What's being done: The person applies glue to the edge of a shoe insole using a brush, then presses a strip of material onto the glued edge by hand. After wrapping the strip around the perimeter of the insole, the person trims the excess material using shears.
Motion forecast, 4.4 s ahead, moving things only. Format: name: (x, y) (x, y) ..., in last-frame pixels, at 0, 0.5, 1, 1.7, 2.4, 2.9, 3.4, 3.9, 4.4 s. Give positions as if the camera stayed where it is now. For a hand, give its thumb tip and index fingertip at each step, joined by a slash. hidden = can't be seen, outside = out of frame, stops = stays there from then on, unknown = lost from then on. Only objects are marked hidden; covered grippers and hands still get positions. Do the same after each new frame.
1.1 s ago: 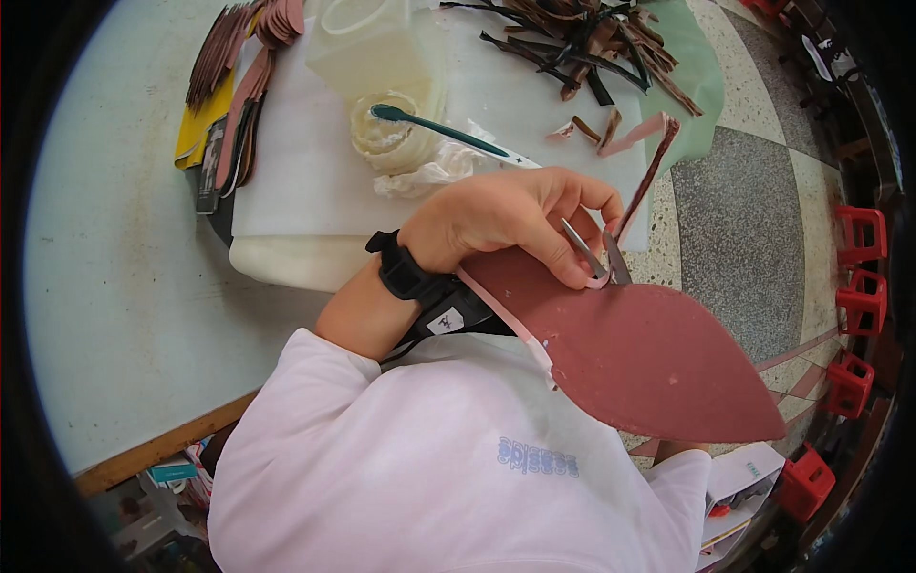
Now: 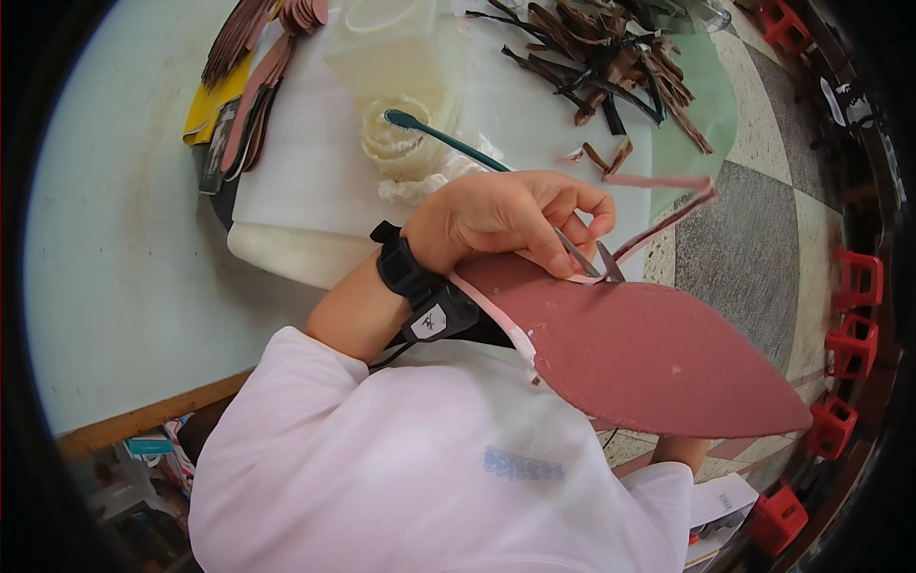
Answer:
reddish-pink shoe insole: (637, 348) (653, 320) (657, 300) (650, 315) (644, 334) (646, 326) (638, 341) (644, 332) (649, 304)
metal shears: (605, 271) (607, 253) (608, 237) (610, 248) (621, 266) (619, 259) (621, 269) (623, 264) (689, 185)
thin pink trimming strip: (698, 198) (691, 160) (675, 140) (596, 129) (546, 167) (544, 160) (548, 166) (547, 155) (520, 130)
left hand: (563, 282)/(595, 235) (556, 258)/(579, 214) (555, 256)/(579, 211) (552, 261)/(597, 236) (553, 274)/(597, 252) (559, 268)/(595, 244) (552, 268)/(598, 250) (550, 266)/(603, 239) (578, 269)/(625, 244)
right hand: (689, 384)/(645, 357) (702, 350)/(658, 324) (705, 347)/(664, 318) (698, 346)/(661, 318) (689, 346)/(657, 320) (688, 343)/(656, 317) (682, 348)/(663, 321) (670, 321)/(688, 301) (701, 251)/(704, 267)

